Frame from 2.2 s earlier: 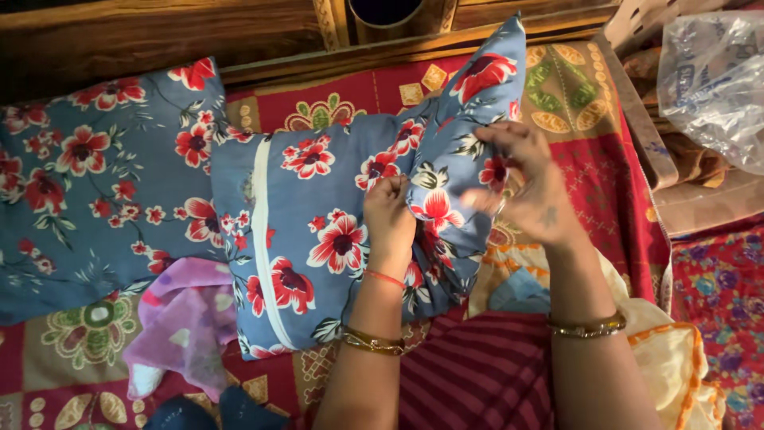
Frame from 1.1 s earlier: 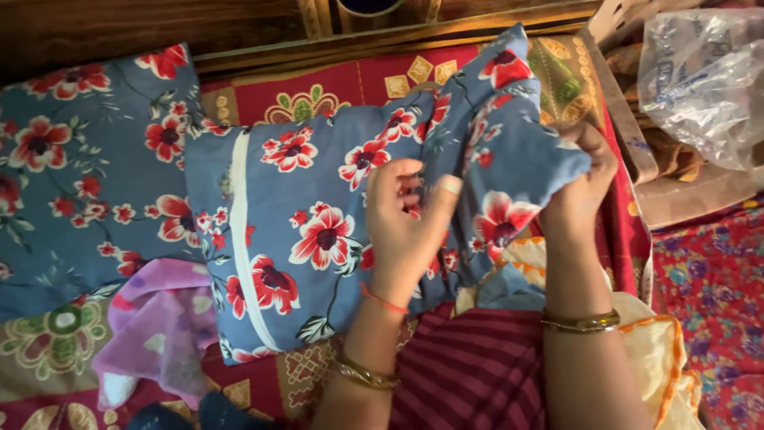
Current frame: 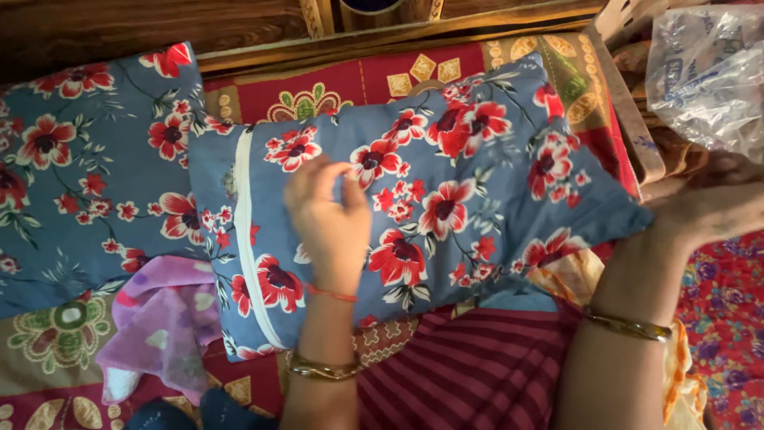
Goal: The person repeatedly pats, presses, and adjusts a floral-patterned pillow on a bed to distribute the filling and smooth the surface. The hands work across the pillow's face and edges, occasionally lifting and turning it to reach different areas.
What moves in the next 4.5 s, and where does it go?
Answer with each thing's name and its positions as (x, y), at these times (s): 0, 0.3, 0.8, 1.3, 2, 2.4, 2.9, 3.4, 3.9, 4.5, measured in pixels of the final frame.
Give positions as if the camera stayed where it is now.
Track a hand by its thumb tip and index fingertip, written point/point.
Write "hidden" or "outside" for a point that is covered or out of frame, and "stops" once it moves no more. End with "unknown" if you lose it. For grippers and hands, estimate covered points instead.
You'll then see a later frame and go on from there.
blue floral pillow: (400, 209) (394, 206) (403, 210) (413, 209) (418, 203) (412, 206) (436, 205) (437, 199) stops
left hand: (354, 176)/(345, 168) (356, 191)/(322, 169) (347, 190)/(316, 170) (494, 229)/(471, 184) (261, 186)/(219, 171) (507, 273)/(506, 215) (416, 248)/(391, 187) (329, 230)/(281, 190) (332, 226)/(287, 188) (331, 224)/(288, 189)
right hand: outside/(735, 142) (625, 137)/(590, 146) (543, 135)/(550, 135) (471, 160)/(488, 131) (487, 151)/(544, 119) (496, 151)/(549, 120) (503, 151)/(550, 120) (401, 213)/(419, 153) (505, 140)/(554, 113) (464, 153)/(490, 122)

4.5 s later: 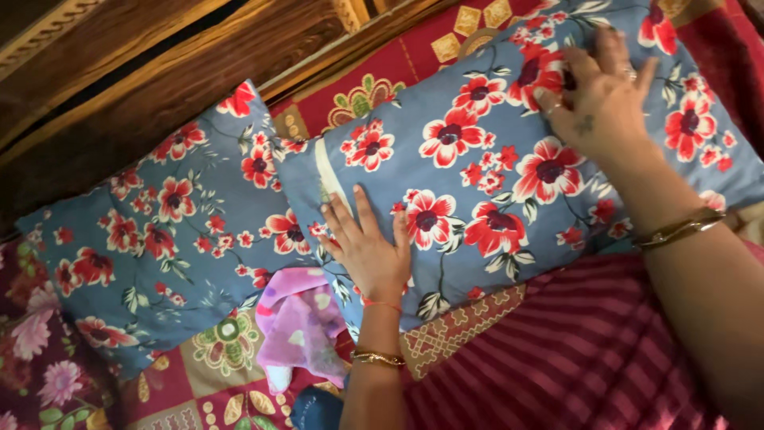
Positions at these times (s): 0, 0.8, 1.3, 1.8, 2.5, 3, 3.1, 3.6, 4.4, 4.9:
blue floral pillow: (501, 161) (501, 159) (499, 164) (502, 165) (496, 168) (485, 170) (486, 172) (475, 214) (403, 157) (470, 164)
left hand: (401, 212)/(355, 188) (399, 212)/(353, 186) (397, 213)/(351, 187) (395, 216)/(349, 190) (390, 216)/(346, 190) (309, 230)/(288, 242) (314, 243)/(309, 263) (260, 247)/(259, 223) (292, 227)/(265, 238) (283, 235)/(276, 240)
right hand: (527, 103)/(554, 55) (512, 114)/(544, 57) (506, 117)/(525, 73) (573, 87)/(575, 88) (591, 65)/(602, 51) (616, 120)/(688, 80) (624, 115)/(694, 72) (681, 75)/(697, 71) (576, 81)/(637, 45) (747, 25)/outside

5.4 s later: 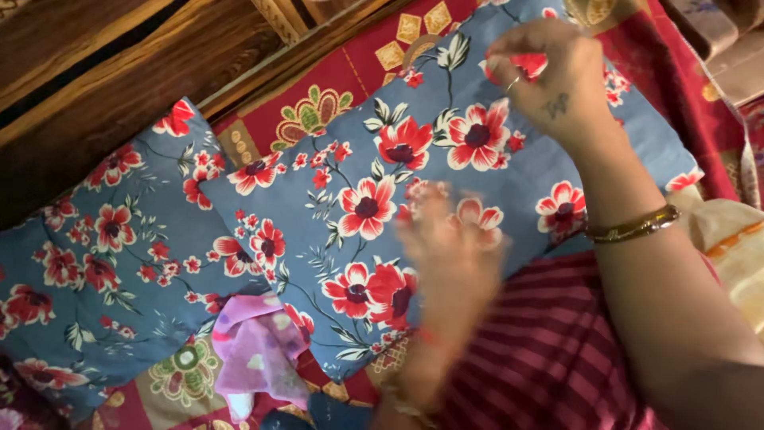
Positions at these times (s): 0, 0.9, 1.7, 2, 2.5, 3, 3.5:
left hand: (495, 243)/(470, 199) (286, 238)/(234, 242) (466, 199)/(421, 152) (354, 198)/(311, 176) (344, 202)/(302, 181) stops
right hand: (509, 60)/(511, 49) (490, 92)/(489, 73) (487, 78)/(488, 68) (459, 136)/(431, 132) (560, 38)/(569, 15) (513, 65)/(507, 47) (459, 128)/(465, 83)

